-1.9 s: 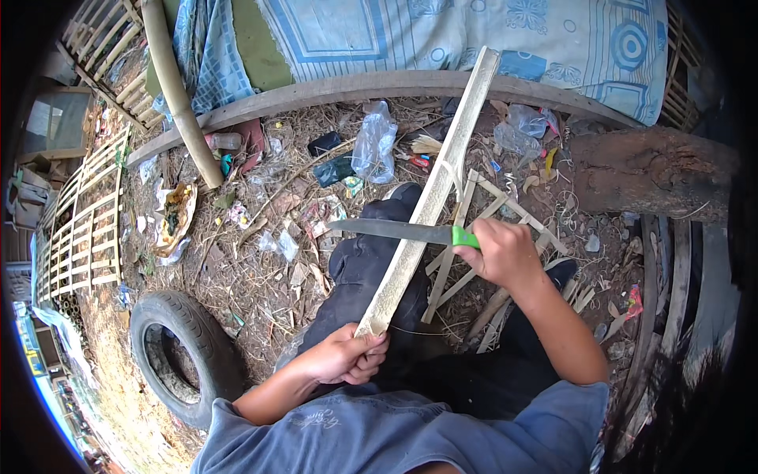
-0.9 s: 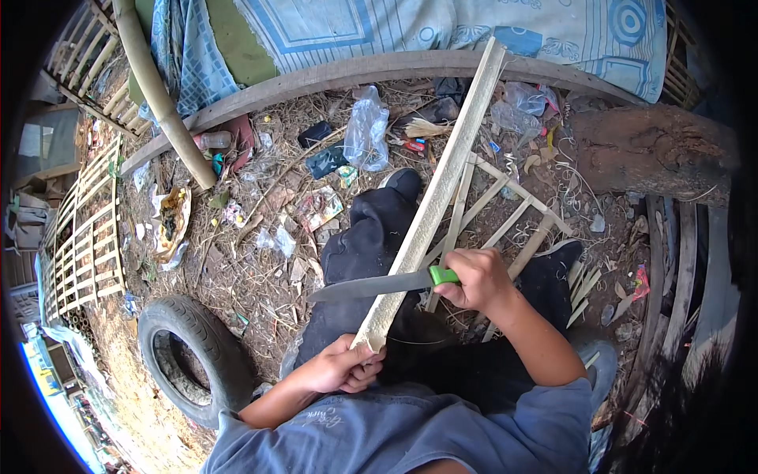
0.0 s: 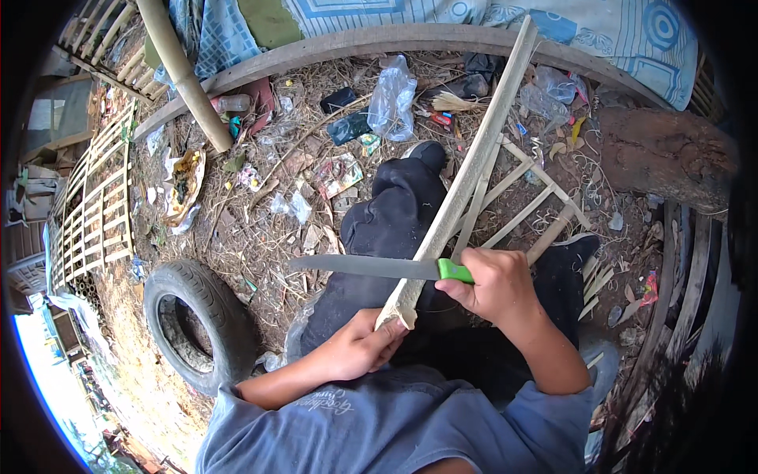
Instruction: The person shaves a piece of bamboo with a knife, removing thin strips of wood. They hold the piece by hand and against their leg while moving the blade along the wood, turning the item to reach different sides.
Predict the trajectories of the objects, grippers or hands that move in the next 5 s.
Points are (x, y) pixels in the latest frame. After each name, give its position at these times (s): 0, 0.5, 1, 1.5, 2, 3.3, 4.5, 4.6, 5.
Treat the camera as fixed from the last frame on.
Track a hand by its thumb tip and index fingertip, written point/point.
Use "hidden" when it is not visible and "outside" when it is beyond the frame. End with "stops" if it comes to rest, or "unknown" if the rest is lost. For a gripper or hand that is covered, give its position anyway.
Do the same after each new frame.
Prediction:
long bamboo strip: (474, 166) (511, 182) (495, 193) (479, 173) (502, 184) (484, 162) (482, 161) (475, 161) (471, 159)
green-handled knife: (400, 268) (615, 101) (416, 286) (419, 261) (471, 212) (509, 111) (553, 122) (548, 111) (554, 97)
left hand: (404, 320)/(399, 342) (404, 327)/(407, 339) (387, 327)/(380, 324) (384, 319)/(379, 309) (388, 321)/(382, 321) (381, 319)/(373, 319) (372, 317)/(366, 315) stops
right hand: (429, 290)/(472, 280) (611, 112)/(617, 145) (454, 306)/(490, 298) (450, 268)/(495, 248) (509, 252)/(530, 257) (541, 179)/(541, 175) (562, 178)/(562, 170) (564, 166)/(564, 160) (567, 153)/(566, 155)

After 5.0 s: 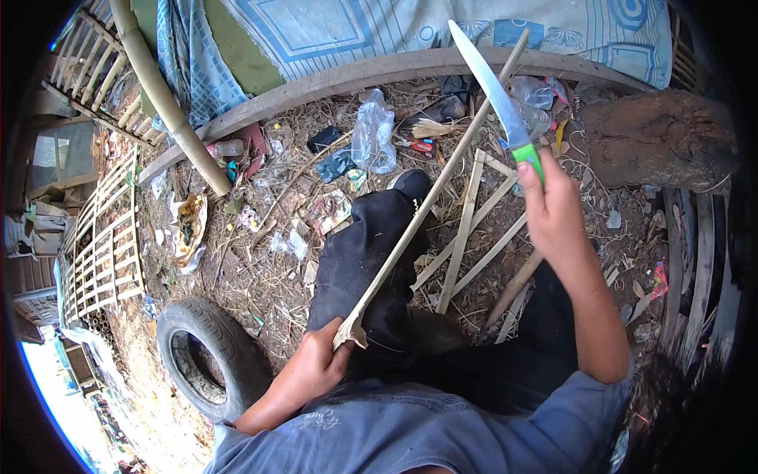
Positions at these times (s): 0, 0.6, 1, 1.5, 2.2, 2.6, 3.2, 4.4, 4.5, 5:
long bamboo strip: (438, 187) (437, 188) (439, 184) (440, 193) (442, 189) (439, 190) (429, 186) (431, 190) (432, 189) (441, 208)
green-handled knife: (507, 113) (495, 114) (474, 133) (501, 116) (480, 139) (476, 142) (462, 144) (373, 261) (422, 224) (464, 160)
left hand: (352, 341)/(349, 340) (348, 339)/(346, 337) (349, 341)/(347, 339) (349, 342)/(345, 339) (348, 342)/(342, 338) (347, 341)/(342, 337) (342, 338)/(345, 335) (358, 323)/(351, 317) (359, 323)/(351, 317) (355, 328)/(356, 335)
right hand: (526, 168)/(527, 170) (518, 165)/(528, 170) (504, 183)/(514, 184) (519, 166)/(527, 173) (506, 191)/(513, 191) (508, 187)/(513, 186) (472, 218)/(485, 218) (411, 292)/(426, 288) (424, 284)/(437, 281) (476, 219)/(475, 227)

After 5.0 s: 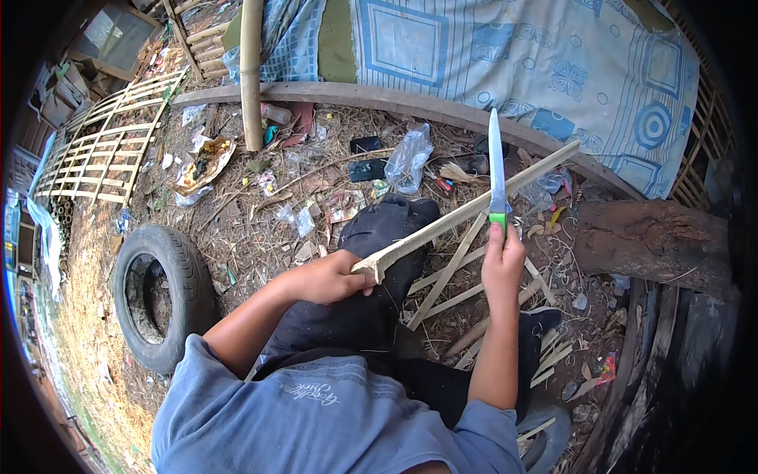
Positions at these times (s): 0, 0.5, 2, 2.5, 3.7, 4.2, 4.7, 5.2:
green-handled knife: (497, 184) (414, 227) (423, 239) (421, 238) (424, 245) (422, 243) (415, 244) (413, 250)
left hand: (374, 281)/(368, 292) (376, 288)/(370, 300) (382, 292)/(378, 298) (383, 293)/(378, 298) (391, 294)/(378, 295) stops
right hand: (494, 226)/(488, 234) (435, 263)/(439, 271) (427, 286)/(424, 294) (428, 284)/(425, 296) (436, 281)/(434, 305) (435, 279)/(430, 305) (429, 284)/(431, 306) (429, 285)/(426, 312)

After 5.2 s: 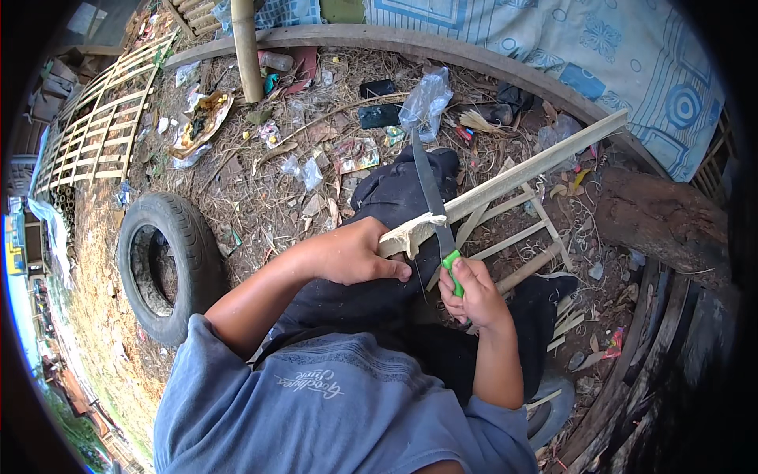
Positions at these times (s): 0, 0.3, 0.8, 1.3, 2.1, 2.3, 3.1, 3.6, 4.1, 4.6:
long bamboo strip: (509, 180) (514, 192) (523, 194) (525, 192) (517, 179) (532, 168) (456, 183) (522, 188) (516, 179) (581, 208)
green-handled knife: (437, 213) (435, 221) (435, 222) (440, 227) (446, 218) (441, 217) (436, 224) (434, 226) (454, 235) (566, 258)
left hand: (412, 273)/(382, 272) (415, 281)/(391, 278) (417, 285)/(403, 280) (416, 285)/(413, 279) (411, 287)/(410, 281) (411, 287)/(411, 282) (410, 288)/(412, 281) (409, 288)/(414, 280) (410, 291)/(414, 280) (455, 338)/(462, 314)
right hand: (455, 256)/(449, 286) (452, 267)/(451, 292) (453, 268)/(447, 293) (457, 268)/(448, 303) (465, 258)/(452, 295) (458, 265)/(453, 295) (457, 268)/(455, 297) (449, 273)/(453, 301) (465, 277)/(453, 308) (498, 273)/(515, 290)

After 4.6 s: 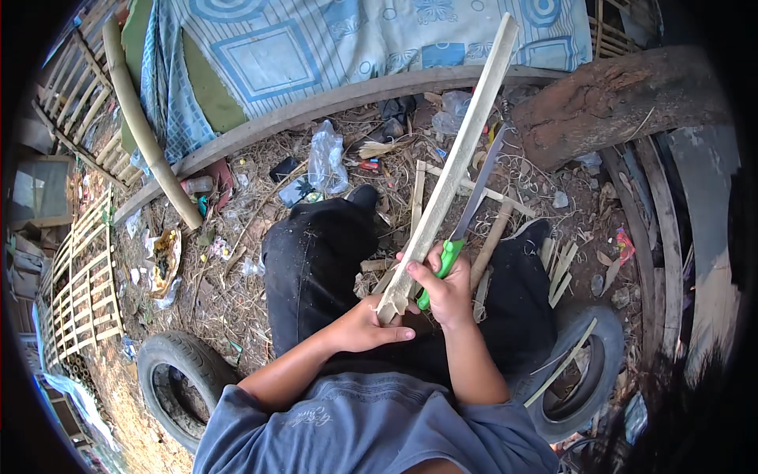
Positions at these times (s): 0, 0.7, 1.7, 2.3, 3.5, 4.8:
long bamboo strip: (456, 166) (423, 170) (437, 217) (449, 249) (470, 243) (437, 199)
green-handled knife: (467, 216) (454, 221) (546, 215) (502, 213) (531, 192) (550, 205)
left hand: (413, 336)/(412, 314) (342, 157)/(361, 99) (375, 244)/(367, 241) (389, 285)/(369, 308) (411, 284)/(393, 309) (393, 252)/(382, 281)
right hand: (411, 264)/(436, 270) (431, 273)/(445, 278) (526, 256)/(528, 254) (502, 249)/(522, 256) (527, 216)/(533, 223) (526, 214)/(513, 215)

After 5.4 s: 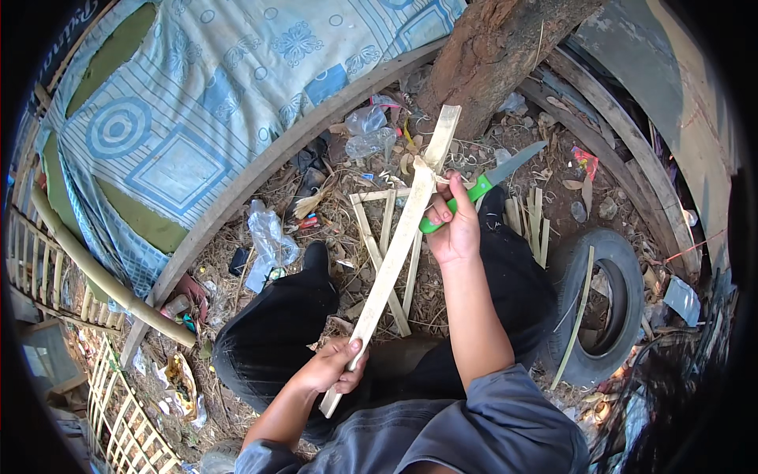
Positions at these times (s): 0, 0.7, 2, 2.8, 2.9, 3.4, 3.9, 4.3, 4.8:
long bamboo strip: (396, 257) (409, 246) (400, 248) (378, 225) (404, 233) (435, 242) (401, 240) (416, 260) (433, 270)
green-handled knife: (486, 182) (512, 189) (435, 204) (463, 206) (436, 194) (481, 177) (507, 169) (540, 195) (512, 205)
left hand: (356, 337)/(358, 365) (377, 323)/(375, 339) (368, 320)/(368, 345) (360, 302)/(364, 331) (373, 310)/(374, 338) (394, 322)/(390, 354) (365, 332)/(366, 356) (378, 342)/(377, 367) (393, 348)/(390, 376)
right hand: (457, 175)/(449, 179) (465, 191)/(461, 198) (447, 227)/(452, 227) (460, 213)/(455, 222) (453, 216)/(453, 221) (482, 187)/(476, 192) (470, 192)/(463, 187) (478, 190)/(475, 192) (492, 197)/(475, 210)

